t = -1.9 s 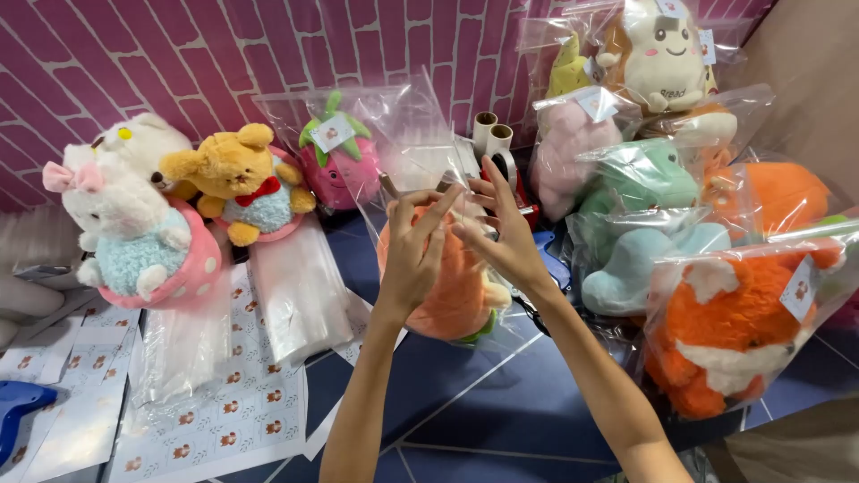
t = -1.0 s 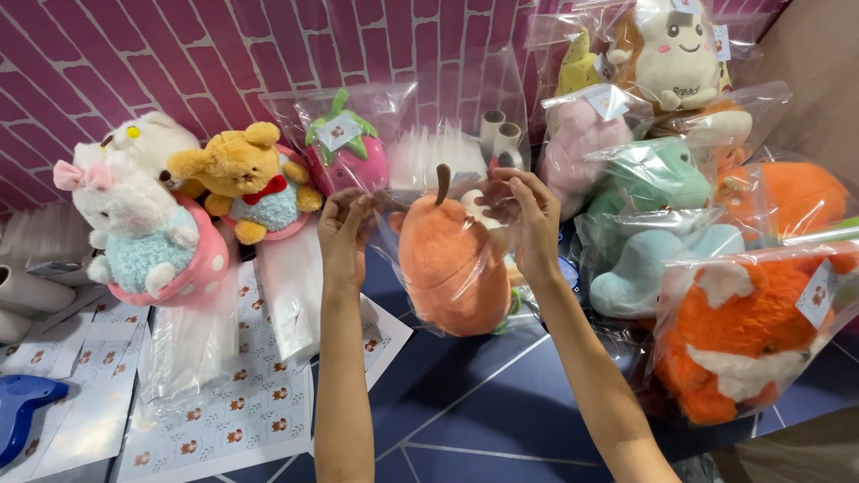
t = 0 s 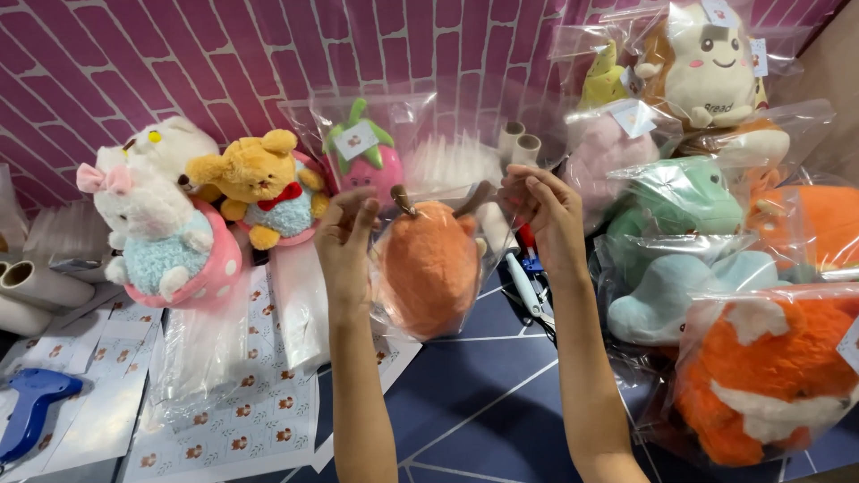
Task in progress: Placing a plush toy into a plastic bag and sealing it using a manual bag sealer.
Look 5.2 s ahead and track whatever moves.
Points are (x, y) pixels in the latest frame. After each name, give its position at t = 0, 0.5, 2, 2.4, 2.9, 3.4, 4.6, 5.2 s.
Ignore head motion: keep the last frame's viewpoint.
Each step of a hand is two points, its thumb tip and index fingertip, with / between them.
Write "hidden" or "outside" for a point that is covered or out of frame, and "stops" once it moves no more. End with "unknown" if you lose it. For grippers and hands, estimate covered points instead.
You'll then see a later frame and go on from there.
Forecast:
orange antlered plush toy in clear plastic bag: (429, 258) (420, 260) (427, 252) (429, 253) (492, 289) (473, 251) (433, 256) (436, 247)
left hand: (375, 202)/(373, 194) (339, 201)/(349, 185) (318, 204)/(325, 217) (296, 204)/(301, 202) (370, 249)/(368, 260) (424, 284)/(434, 235) (301, 199)/(290, 211) (338, 183)/(341, 175)
right hand: (529, 180)/(512, 169) (526, 179)/(512, 162) (557, 175)/(549, 179) (563, 168)/(542, 168) (559, 170)/(542, 163) (557, 140)/(550, 130) (536, 145)/(533, 131) (554, 142)/(557, 150)

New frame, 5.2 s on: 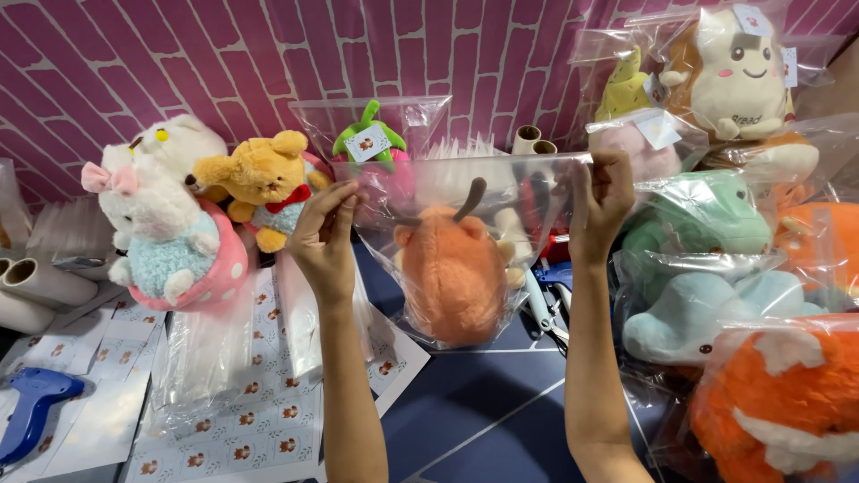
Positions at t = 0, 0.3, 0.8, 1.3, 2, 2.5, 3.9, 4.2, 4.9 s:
orange antlered plush toy in clear plastic bag: (452, 263) (449, 262) (450, 263) (454, 261) (452, 261) (449, 262) (436, 255) (426, 252) (434, 254)
left hand: (353, 194)/(356, 186) (349, 211)/(347, 175) (344, 202)/(347, 186) (352, 208)/(346, 177) (349, 197)/(322, 173) (359, 202)/(353, 191) (339, 196)/(337, 184) (327, 196)/(340, 179) (339, 186)/(344, 176)
right hand: (579, 156)/(582, 164) (545, 179)/(540, 173) (550, 188)/(547, 150) (571, 168)/(558, 155) (568, 161)/(562, 153) (527, 167)/(521, 160) (566, 162)/(553, 166) (557, 158)/(550, 162) (533, 182)/(529, 194)

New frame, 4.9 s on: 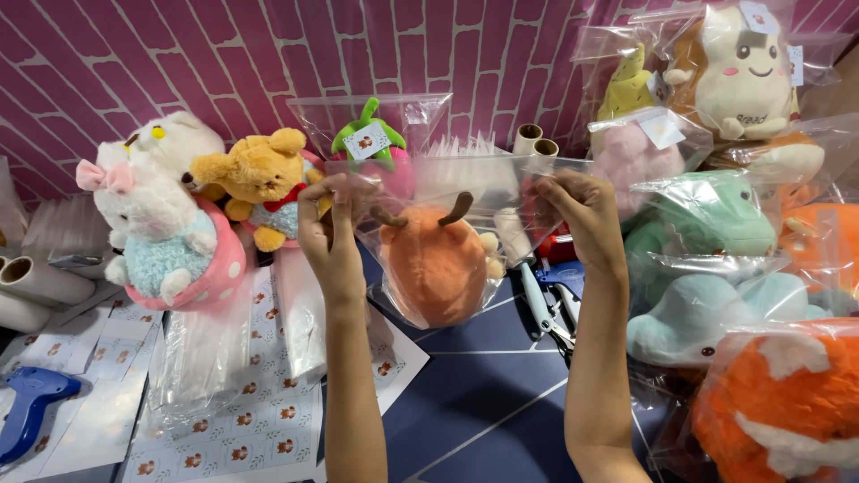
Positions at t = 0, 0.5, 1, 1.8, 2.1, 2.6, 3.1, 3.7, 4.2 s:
orange antlered plush toy in clear plastic bag: (435, 255) (438, 268) (448, 259) (466, 252) (465, 246) (460, 241) (467, 246) (455, 239) (448, 257)
left hand: (339, 186)/(344, 175) (345, 200)/(347, 180) (362, 189)/(360, 181) (430, 267)/(424, 245) (428, 309)/(412, 222) (415, 305)/(419, 269) (420, 295)/(422, 248) (416, 292)/(413, 239) (424, 268)/(405, 191)
right hand: (536, 182)/(532, 195) (533, 170)/(531, 175) (544, 163)/(545, 162) (565, 158)/(563, 162) (561, 155)/(559, 161) (570, 143)/(565, 148) (502, 299)/(491, 249) (489, 288)/(479, 242) (513, 288)/(507, 203)

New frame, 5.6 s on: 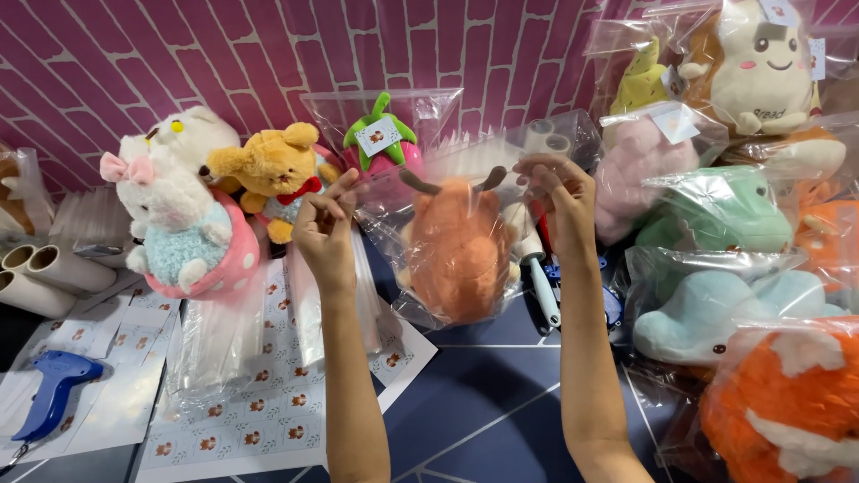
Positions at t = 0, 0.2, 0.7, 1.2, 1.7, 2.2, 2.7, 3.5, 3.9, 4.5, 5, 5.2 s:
orange antlered plush toy in clear plastic bag: (458, 244) (457, 243) (454, 249) (457, 240) (452, 242) (448, 246) (447, 239) (443, 236) (423, 244) (454, 252) (453, 264) (455, 266)
left hand: (352, 191)/(343, 221) (358, 195)/(365, 181) (340, 189)/(341, 186) (342, 174)/(331, 197) (331, 177)/(346, 180) (336, 186)/(330, 156) (354, 184)/(329, 140) (345, 187)/(325, 150) (330, 193)/(306, 154) (340, 197)/(316, 152) (363, 189)/(341, 146) (366, 187)/(344, 145)
right hand: (538, 167)/(523, 160) (540, 165)/(526, 159) (546, 164)/(536, 158) (548, 140)/(584, 136) (566, 168)/(542, 143) (563, 167)/(548, 156) (542, 166)/(542, 128) (521, 231)/(509, 176) (523, 266)/(513, 219) (529, 203)/(523, 210) (524, 221)/(508, 190) (547, 223)/(538, 147)

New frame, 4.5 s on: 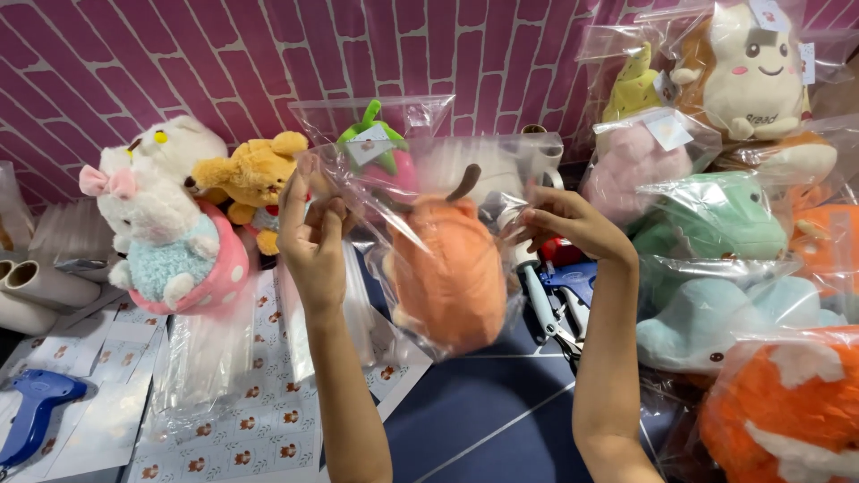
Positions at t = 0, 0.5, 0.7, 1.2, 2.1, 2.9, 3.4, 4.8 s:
orange antlered plush toy in clear plastic bag: (448, 263) (447, 275) (449, 278) (448, 278) (446, 279) (447, 284) (447, 289) (453, 284)
left hand: (330, 208)/(305, 163) (354, 200)/(331, 156) (357, 198)/(334, 155) (358, 198)/(333, 155) (362, 204)/(358, 190) (345, 199)/(338, 194) (345, 201)/(334, 211) (341, 204)/(347, 216)
right hand: (524, 211)/(517, 218) (519, 230)/(503, 198) (542, 232)/(532, 155) (554, 212)/(544, 124) (550, 170)/(550, 165) (556, 175)/(553, 164) (561, 191)/(562, 187) (546, 178)/(552, 187)

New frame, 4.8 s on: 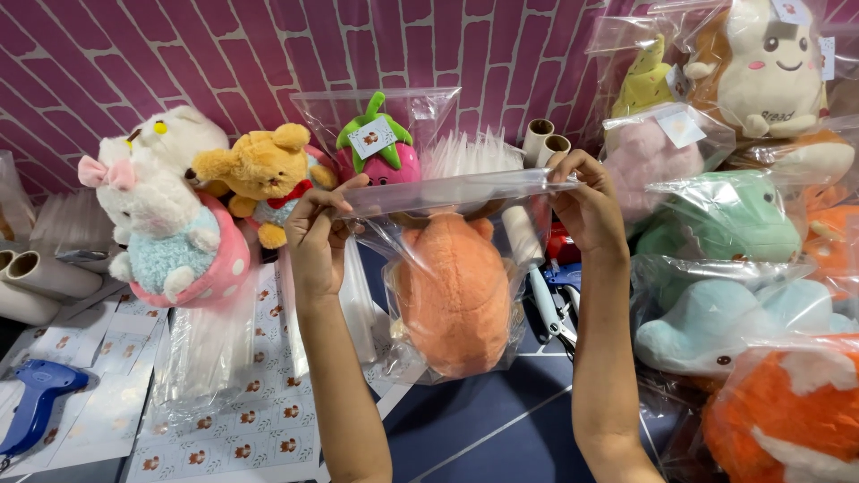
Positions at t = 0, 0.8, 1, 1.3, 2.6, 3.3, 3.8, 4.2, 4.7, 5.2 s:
left hand: (341, 198)/(348, 211) (359, 201)/(326, 170) (357, 196)/(346, 181) (352, 191)/(341, 182) (352, 190)/(354, 185) (339, 193)/(335, 192) (346, 192)/(343, 191) (347, 199)/(347, 213) (337, 206)/(350, 212) (356, 194)/(351, 192)
right hand: (552, 174)/(559, 184) (558, 175)/(561, 180) (559, 175)/(560, 176) (565, 175)/(559, 171) (551, 165)/(553, 157) (549, 177)/(549, 165) (552, 190)/(552, 183) (559, 189)/(553, 189) (559, 189)/(534, 184) (550, 175)/(538, 173)

